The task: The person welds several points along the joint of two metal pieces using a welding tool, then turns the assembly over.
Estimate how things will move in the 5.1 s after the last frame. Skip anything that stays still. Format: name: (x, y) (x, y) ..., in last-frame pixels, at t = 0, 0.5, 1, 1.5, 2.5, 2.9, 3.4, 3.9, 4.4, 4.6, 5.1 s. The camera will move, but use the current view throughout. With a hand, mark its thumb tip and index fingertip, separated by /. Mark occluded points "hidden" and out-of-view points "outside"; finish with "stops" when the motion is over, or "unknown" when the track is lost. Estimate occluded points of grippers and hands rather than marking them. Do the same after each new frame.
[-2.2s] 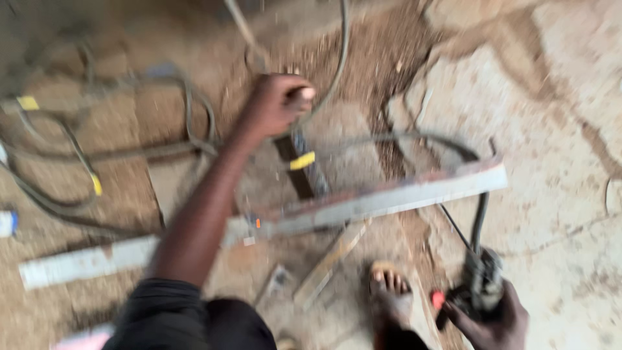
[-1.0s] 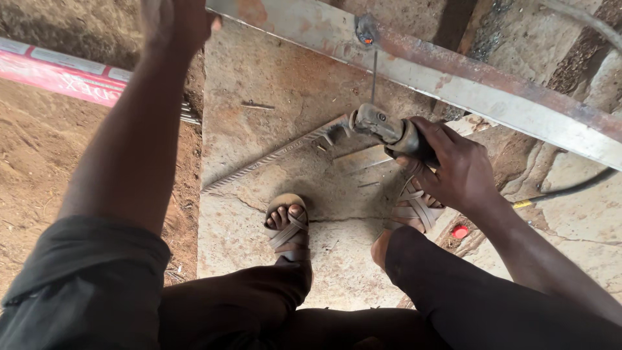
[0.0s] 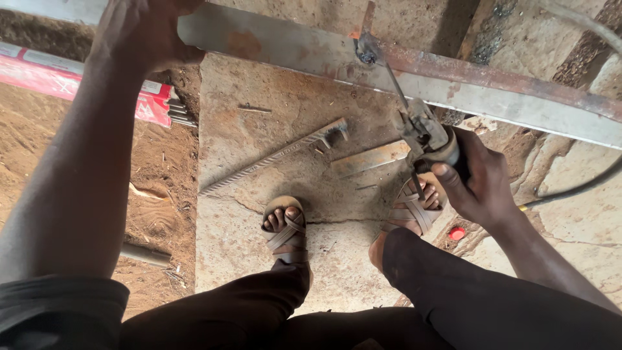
welding electrode holder with rod: (435, 146) (406, 153) (404, 143) (404, 141) (400, 141) (402, 142) (403, 144) (400, 141) stops
left hand: (201, 60)/(197, 9) (207, 75)/(211, 23) (209, 77)/(211, 22) (210, 78)/(213, 23) (213, 78)/(214, 27) (212, 72)/(211, 20) (214, 73)/(213, 30) (210, 73)/(211, 22) stops
right hand: (434, 167)/(442, 135) (407, 175)/(418, 132) (406, 166)/(417, 126) (404, 162)/(416, 123) (401, 162)/(412, 125) (395, 160)/(409, 129) (405, 159)/(413, 124) (402, 157)/(414, 124) (401, 158)/(411, 121) stops

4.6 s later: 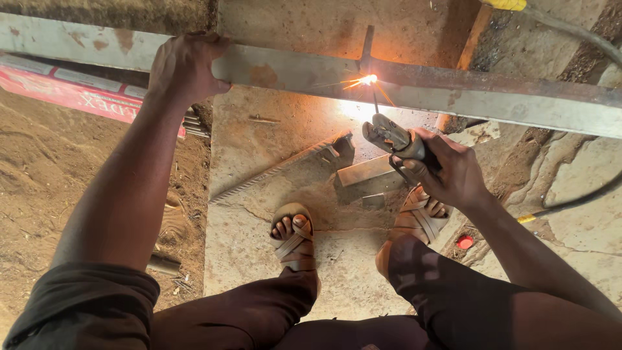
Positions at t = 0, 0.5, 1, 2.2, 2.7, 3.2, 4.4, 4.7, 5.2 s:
right hand: (406, 161)/(414, 128) (406, 162)/(413, 127) (411, 162)/(418, 130) (405, 163)/(416, 127) (405, 163)/(414, 130) (403, 162)/(411, 140) (399, 160)/(410, 128) (401, 163)/(410, 129) (404, 158)/(407, 141)

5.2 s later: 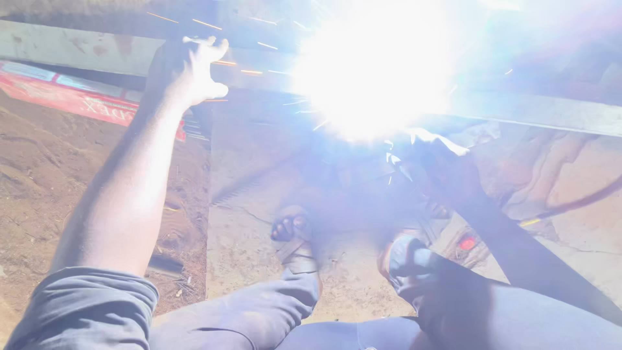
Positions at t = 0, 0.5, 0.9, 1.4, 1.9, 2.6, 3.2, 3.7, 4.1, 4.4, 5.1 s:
welding electrode holder with rod: (406, 152) (431, 172) (478, 159) (463, 155) (462, 154) (463, 157) (458, 157) (459, 157) (461, 157) (460, 157) (456, 153)
left hand: (223, 89)/(223, 40) (214, 87)/(222, 41) (214, 85)/(221, 35) (216, 87)/(221, 37) (215, 87)/(221, 38) (223, 85)/(224, 48) (223, 85)/(223, 47) (220, 84)/(210, 58) (222, 84)/(222, 49) (224, 85)/(224, 49) (225, 83)/(232, 48)
right hand: (403, 161)/(406, 143) (429, 189)/(442, 156) (474, 182)/(489, 149) (457, 178)/(476, 144) (456, 178)/(473, 144) (457, 178)/(473, 146) (454, 177)/(471, 147) (457, 176)/(470, 148) (455, 175)/(471, 144) (457, 174)/(475, 144) (455, 172)/(476, 143)

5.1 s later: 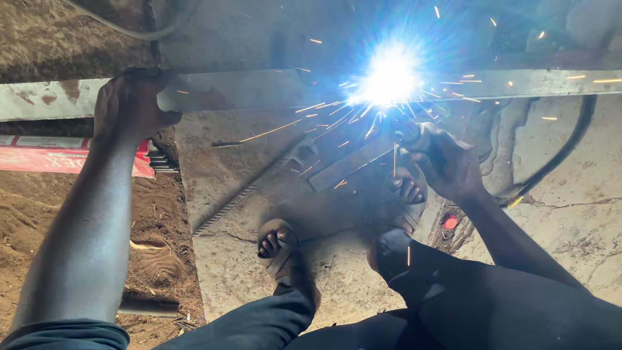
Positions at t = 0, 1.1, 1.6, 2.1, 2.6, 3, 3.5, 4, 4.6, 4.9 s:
welding electrode holder with rod: (410, 137) (416, 136) (442, 134) (445, 131) (467, 133) (445, 130) (460, 128) (455, 132) (451, 129) (446, 128)
left hand: (178, 113)/(177, 79) (178, 116)/(172, 77) (176, 117)/(170, 76) (174, 118)/(169, 76) (175, 117)/(169, 74) (173, 118)/(167, 75) (174, 118)/(166, 80) (174, 116)/(168, 81) (175, 115)/(169, 82) (173, 117)/(155, 94)
right hand: (413, 155)/(426, 124) (414, 155)/(430, 122) (434, 152)/(457, 124) (438, 148)/(458, 124) (471, 138)/(459, 133) (441, 147)/(462, 121) (455, 142)/(467, 118) (449, 147)/(472, 130) (449, 146)/(465, 130) (445, 145)/(467, 127)

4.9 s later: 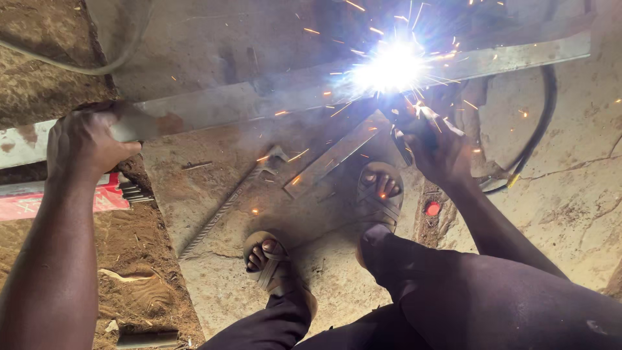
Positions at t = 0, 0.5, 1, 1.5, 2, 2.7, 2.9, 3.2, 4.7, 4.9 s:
long flat steel bar with rusty handle: (269, 98) (269, 100) (268, 100) (268, 99) (269, 99) (266, 100) (258, 99) (239, 104) (240, 99) (241, 97)
welding electrode holder with rod: (405, 119) (405, 119) (403, 118) (402, 117) (401, 115) (448, 123) (484, 124) (493, 118) (475, 90) (476, 89)
left hand: (138, 147)/(116, 126) (139, 147)/(127, 108) (141, 144)/(129, 113) (140, 147)/(128, 112) (137, 148)/(125, 111) (131, 150)/(120, 102) (115, 138)/(106, 94) (110, 134)/(103, 92) (121, 126)/(124, 93) (117, 126)/(121, 90)
right hand: (408, 136)/(425, 115) (407, 136)/(425, 112) (405, 130)/(408, 117) (408, 134)/(417, 120) (401, 128)/(406, 108) (450, 132)/(446, 120) (465, 147)/(482, 121) (465, 140)/(498, 118) (452, 118)/(496, 78) (457, 119)/(497, 74)

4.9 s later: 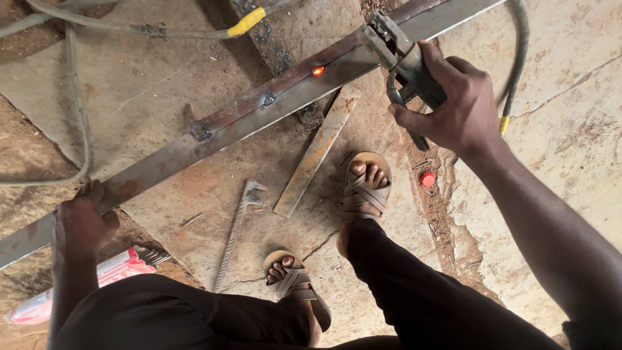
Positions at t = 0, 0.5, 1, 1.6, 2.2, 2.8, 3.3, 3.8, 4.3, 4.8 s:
long flat steel bar with rusty handle: (208, 138) (208, 137) (209, 138) (207, 138) (210, 140) (209, 139) (211, 141) (220, 131) (221, 131) (214, 137)
welding electrode holder with rod: (409, 67) (407, 70) (410, 71) (409, 67) (411, 66) (410, 69) (421, 75) (416, 71) (427, 50) (413, 63)
left hand: (111, 213)/(101, 181) (110, 213)/(100, 179) (111, 214)/(101, 180) (111, 215)/(100, 180) (119, 214)/(103, 180) (118, 212)/(101, 181) (118, 214)/(105, 183) (120, 202)/(107, 172) (119, 205)/(108, 176) (116, 210)/(102, 176)
right hand: (400, 105)/(426, 44) (400, 106)/(426, 45) (399, 108)/(432, 48) (400, 107)/(435, 45) (401, 109)/(437, 44) (399, 111)/(433, 46) (405, 96)/(436, 55) (408, 85)/(426, 52) (413, 90)/(441, 34) (403, 107)/(441, 42)

